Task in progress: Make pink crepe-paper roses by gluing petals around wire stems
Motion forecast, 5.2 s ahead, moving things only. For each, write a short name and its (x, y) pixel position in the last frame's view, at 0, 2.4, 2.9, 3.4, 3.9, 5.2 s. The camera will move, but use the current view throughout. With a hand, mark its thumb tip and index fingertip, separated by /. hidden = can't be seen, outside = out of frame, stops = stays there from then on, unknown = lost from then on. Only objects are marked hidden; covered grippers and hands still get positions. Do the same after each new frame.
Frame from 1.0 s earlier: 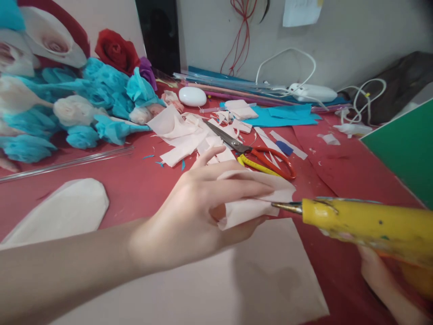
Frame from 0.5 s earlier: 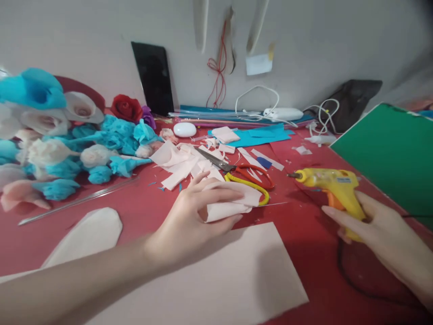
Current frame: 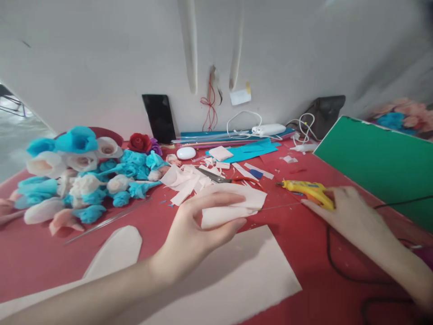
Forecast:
pink crepe-paper rose on wire stem: (231, 206) (241, 228) (241, 208) (236, 205) (239, 207) (240, 205)
left hand: (243, 217)/(245, 203) (258, 242)/(269, 219) (251, 223)/(263, 204) (255, 213)/(253, 195) (254, 219)/(258, 202) (253, 223)/(220, 143)

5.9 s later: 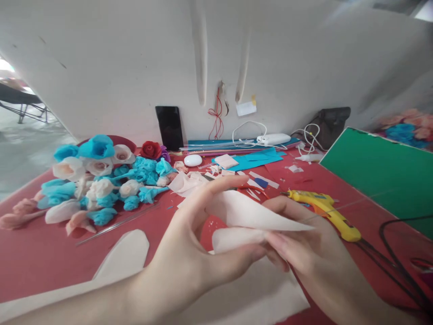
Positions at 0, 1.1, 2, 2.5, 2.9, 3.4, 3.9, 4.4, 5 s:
pink crepe-paper rose on wire stem: (252, 222) (249, 236) (250, 241) (248, 243) (245, 220) (219, 205) (219, 183) (231, 193) (232, 203)
left hand: (262, 242)/(247, 181) (250, 237)/(284, 233) (255, 220)/(265, 231) (252, 217)/(263, 226) unknown
right hand: (256, 235)/(258, 229) (256, 221)/(261, 221) (262, 231)/(267, 216) (263, 233)/(270, 220) (276, 212)/(272, 216) (274, 217)/(254, 220) (253, 212)/(245, 216) (245, 223)/(248, 251) (241, 241)/(245, 256)

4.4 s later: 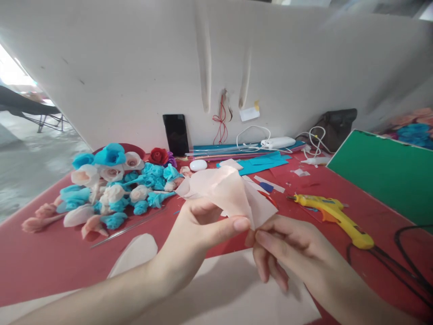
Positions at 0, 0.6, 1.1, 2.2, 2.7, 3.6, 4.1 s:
pink crepe-paper rose on wire stem: (237, 199) (238, 208) (236, 211) (237, 212) (235, 210) (235, 213) (247, 262)
left hand: (253, 219)/(247, 231) (260, 234)/(262, 253) (264, 240)/(270, 260) (256, 232)/(268, 224) (253, 226)/(262, 231) (265, 231)/(273, 248) (250, 231)/(272, 236)
right hand: (252, 228)/(255, 256) (247, 245)/(252, 261) (255, 237)/(259, 267) (259, 239)/(282, 267) (257, 239)/(272, 268) (260, 235)/(271, 261) (284, 263)/(316, 278)

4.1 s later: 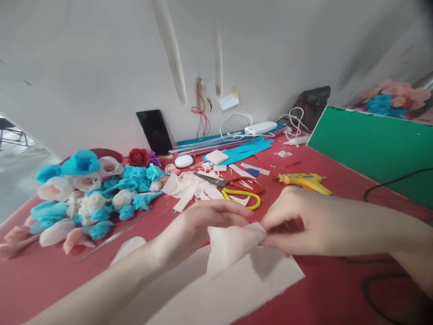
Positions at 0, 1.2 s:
pink crepe-paper rose on wire stem: (231, 245) (234, 228)
left hand: (232, 216)/(252, 217) (249, 220)/(249, 225)
right hand: (266, 239)/(293, 246) (304, 157)/(320, 181)

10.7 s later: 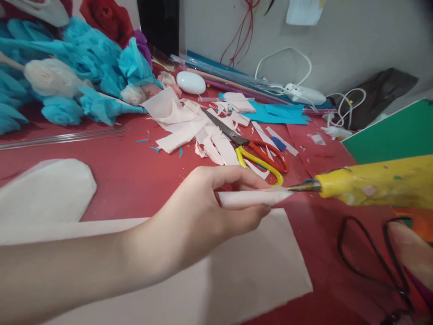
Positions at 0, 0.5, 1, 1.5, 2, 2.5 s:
left hand: (278, 204)/(273, 207) (273, 201)/(265, 199) (285, 204)/(271, 202) unknown

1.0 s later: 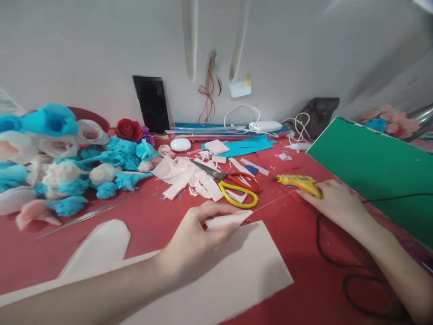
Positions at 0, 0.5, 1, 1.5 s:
pink crepe-paper rose on wire stem: (228, 220) (238, 232) stops
left hand: (244, 218)/(242, 219) (252, 235)/(272, 225) (257, 235)/(270, 220) (261, 237)/(264, 223)

